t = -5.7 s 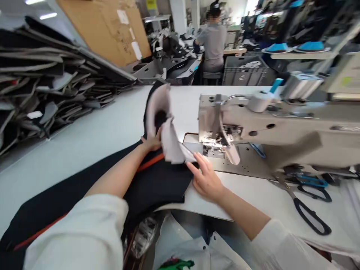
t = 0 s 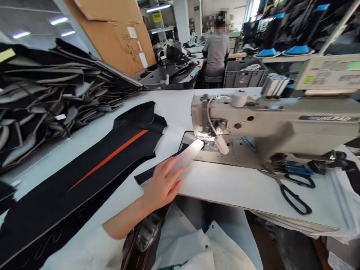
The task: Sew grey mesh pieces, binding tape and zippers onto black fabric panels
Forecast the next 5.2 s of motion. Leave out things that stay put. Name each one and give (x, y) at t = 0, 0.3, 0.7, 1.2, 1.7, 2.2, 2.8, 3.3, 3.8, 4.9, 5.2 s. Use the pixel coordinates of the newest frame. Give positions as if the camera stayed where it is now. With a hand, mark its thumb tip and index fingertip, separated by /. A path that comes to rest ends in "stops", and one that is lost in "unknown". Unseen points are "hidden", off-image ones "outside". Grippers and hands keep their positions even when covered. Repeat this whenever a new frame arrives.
curved black piece with red stitching: (168, 164) (162, 171) (169, 162) (168, 158) (167, 160) (166, 159) (170, 155) (170, 155) (171, 155) (174, 154) (174, 154)
grey mesh piece: hidden (198, 180) (138, 186) (176, 167) (181, 173) (180, 172) (186, 170) (186, 171) (185, 174) (192, 174) (193, 173)
left hand: (180, 179)/(186, 168) (208, 209)/(214, 189) (133, 170)/(137, 160) (179, 156)/(189, 154) (191, 160)/(192, 151) (190, 157)/(191, 152) (195, 157)/(196, 151) (196, 159)/(199, 151) (198, 158)/(199, 148) (198, 152)/(201, 153) (198, 152)/(202, 151)

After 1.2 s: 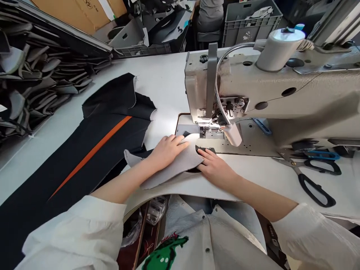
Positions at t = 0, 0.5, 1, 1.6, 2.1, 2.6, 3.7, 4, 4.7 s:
curved black piece with red stitching: (160, 156) (160, 158) (158, 157) (162, 152) (163, 151) (164, 151) (167, 150) stops
grey mesh piece: (173, 164) (180, 169) (178, 169) (185, 166) (185, 167) (184, 170) (193, 169) stops
left hand: (175, 149)/(188, 145) (191, 153)/(191, 141) (188, 150)/(189, 142) (195, 149)/(195, 140) (197, 151)/(198, 140) (198, 149)/(198, 136) (198, 142)/(202, 142) stops
right hand: (201, 168)/(194, 166) (204, 168)/(200, 164) (203, 166)/(199, 165) (206, 167)/(203, 169) (209, 163)/(206, 166) (212, 163)/(206, 167) (218, 158)/(208, 162) (218, 156)/(212, 163) (211, 168)/(212, 168)

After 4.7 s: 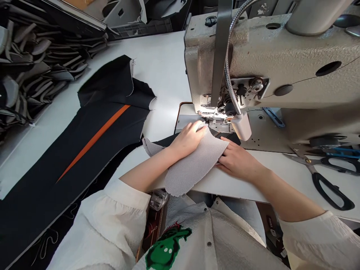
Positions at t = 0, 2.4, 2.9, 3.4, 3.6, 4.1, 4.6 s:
curved black piece with red stitching: (166, 142) (173, 121) (175, 87) (177, 82) (173, 76) (176, 63) (169, 65)
grey mesh piece: (194, 163) (188, 139) (176, 125) (176, 121) (176, 116) (176, 108) (174, 108)
left hand: (199, 134)/(205, 132) (205, 151)/(207, 143) (202, 132)/(208, 130) (200, 134)/(206, 133) (201, 129)/(204, 130) (201, 119)/(204, 122) (200, 120)/(203, 123)

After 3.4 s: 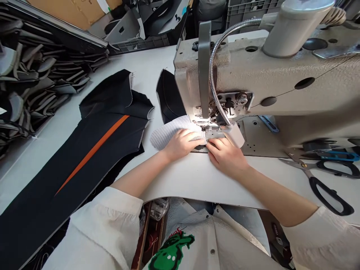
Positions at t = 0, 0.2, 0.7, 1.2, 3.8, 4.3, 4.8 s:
curved black piece with red stitching: (170, 97) (167, 92) (170, 79) (164, 82) (141, 124) (141, 124) (138, 136)
grey mesh piece: (173, 130) (173, 125) (173, 117) (171, 117) (155, 155) (155, 155) (171, 154)
white striped binding tape: hidden hidden hidden outside outside (216, 221) (208, 187)
left hand: (197, 141)/(203, 141) (198, 137)/(201, 137) (197, 127)/(201, 129) (197, 128)/(200, 131) (215, 229)/(213, 225) (203, 169)/(208, 167) (182, 162)/(185, 146)

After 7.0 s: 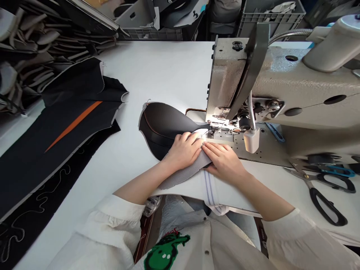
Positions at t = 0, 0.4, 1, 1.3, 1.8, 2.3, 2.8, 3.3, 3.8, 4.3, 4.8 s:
curved black piece with red stitching: (164, 127) (174, 122) (176, 116) (176, 115) (178, 102) (186, 92) (188, 83) (183, 81) (189, 85) (158, 139) (162, 137)
grey mesh piece: (188, 164) (195, 155) (187, 148) (186, 145) (184, 133) (183, 126) (183, 119) (182, 117) (183, 124) (163, 169) (167, 163)
white striped binding tape: (210, 189) (220, 185) (223, 185) (225, 187) (228, 188) (225, 188) (224, 185) (222, 187) (223, 181) (231, 198) (225, 190)
left hand: (200, 149)/(202, 142) (207, 136)/(209, 134) (210, 160)/(212, 143) (205, 155)/(211, 150) (203, 145)/(213, 143) (196, 137)/(209, 141) (196, 130)/(209, 133) (199, 132)/(206, 131) (196, 132)/(206, 126) (194, 175)/(193, 165) (211, 164)/(204, 158)
right hand: (207, 162)/(201, 148) (219, 149)/(209, 140) (219, 153)/(217, 139) (217, 154)/(212, 141) (217, 146)/(211, 135) (213, 147)/(210, 138) (213, 147)/(209, 137) (210, 149)/(208, 140) (214, 149)/(209, 142) (224, 167)/(217, 160) (328, 202)/(320, 182)

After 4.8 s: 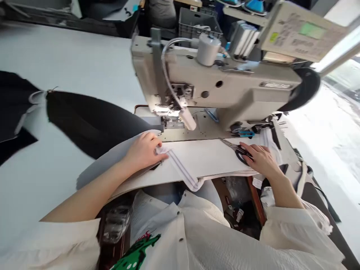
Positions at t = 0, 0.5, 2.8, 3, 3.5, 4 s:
large black panel with orange stripe: (14, 109) (14, 109) hidden (21, 193) (49, 205) (69, 210)
curved black piece with red stitching: (93, 124) (102, 125) (97, 259) (88, 243) (57, 201) (68, 187)
grey mesh piece: (115, 159) (113, 164) (126, 222) (120, 215) (102, 202) (112, 182)
white striped binding tape: (183, 170) (166, 176) (100, 199) (119, 176) (114, 144) (119, 130)
black-handled scissors: (241, 151) (197, 160) hidden hidden (241, 142) (241, 142)
left hand: (167, 152)/(160, 148) (151, 152)/(152, 152) (59, 226)/(75, 218) (75, 195)/(90, 188) (90, 150)/(94, 154) (97, 137)/(99, 138)
right hand: (244, 154)/(240, 144) (197, 161)/(187, 147) unknown

